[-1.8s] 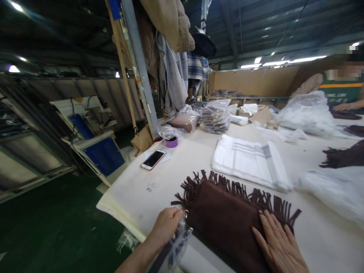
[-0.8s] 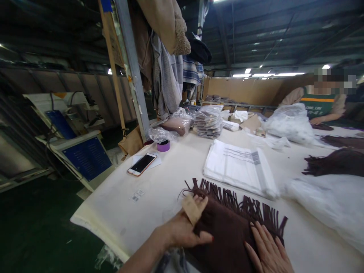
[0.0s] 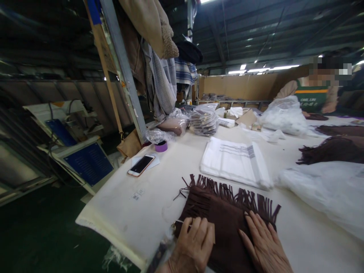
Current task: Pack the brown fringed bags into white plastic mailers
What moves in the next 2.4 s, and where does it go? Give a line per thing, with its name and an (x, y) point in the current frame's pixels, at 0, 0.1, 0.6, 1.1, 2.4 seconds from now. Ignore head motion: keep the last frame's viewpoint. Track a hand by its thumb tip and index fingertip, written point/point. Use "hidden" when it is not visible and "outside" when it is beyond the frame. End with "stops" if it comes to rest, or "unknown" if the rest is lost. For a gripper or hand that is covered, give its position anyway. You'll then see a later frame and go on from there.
brown fringed bag: (225, 224) (224, 221) (223, 225) (223, 224) (236, 190)
left hand: (206, 242)/(212, 228) (203, 238)/(207, 224) (170, 225)/(174, 218) (191, 190)/(190, 197) (211, 180)/(218, 190)
right hand: (246, 237)/(239, 218) (248, 237)/(237, 223) (250, 238)/(236, 225) (243, 231)/(246, 216) (261, 199)/(253, 202)

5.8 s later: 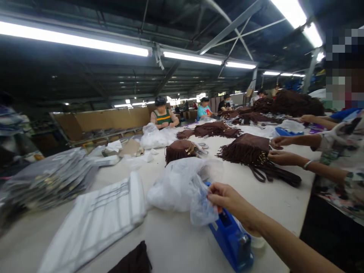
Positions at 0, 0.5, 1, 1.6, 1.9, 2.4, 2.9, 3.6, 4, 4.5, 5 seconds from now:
brown fringed bag: (131, 263) (131, 263) (131, 263) outside outside outside outside outside outside outside outside
small clear printed plastic bag: (201, 203) outside outside outside outside outside outside outside outside outside outside
right hand: (204, 195)/(206, 198) outside outside outside outside outside outside outside outside outside outside

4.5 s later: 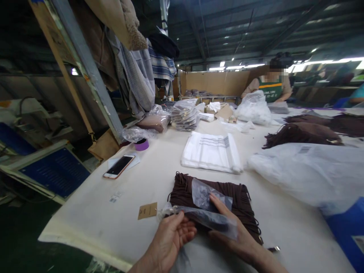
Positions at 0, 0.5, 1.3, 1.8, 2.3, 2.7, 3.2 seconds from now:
left hand: (183, 212)/(188, 220) (194, 209)/(193, 226) (199, 161)/(203, 161) (212, 159)/(212, 159) (210, 153)/(209, 159) (198, 153)/(200, 157) (175, 158)/(176, 161)
right hand: (212, 230)/(208, 199) (227, 221)/(217, 204) (223, 166)/(218, 165) (216, 160)/(222, 161) (218, 155)/(220, 159) (222, 163)/(222, 166) (246, 170)/(244, 169)

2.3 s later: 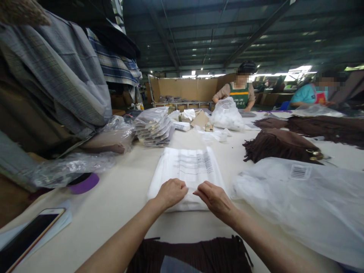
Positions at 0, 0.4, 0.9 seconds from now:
translucent white plastic mailer: (187, 177) (190, 184) (182, 191)
left hand: (185, 188)/(185, 196) (168, 192)/(173, 195) (130, 208)/(132, 216)
right hand: (195, 192)/(200, 197) (202, 206)/(204, 211) (235, 209)/(233, 207)

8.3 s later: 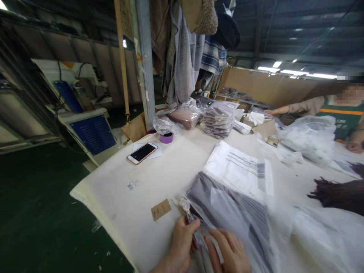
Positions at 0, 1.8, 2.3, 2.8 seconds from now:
brown fringed bag: (227, 214) (219, 209) (226, 212) (225, 214)
translucent white plastic mailer: (233, 212) (223, 210) (227, 216) (226, 221)
left hand: (201, 217)/(198, 221) (199, 203)/(194, 211) (192, 221)/(190, 217) (174, 223)/(172, 231)
right hand: (205, 236)/(205, 225) (207, 246)/(204, 232) (198, 244)/(193, 225) (194, 241)/(187, 226)

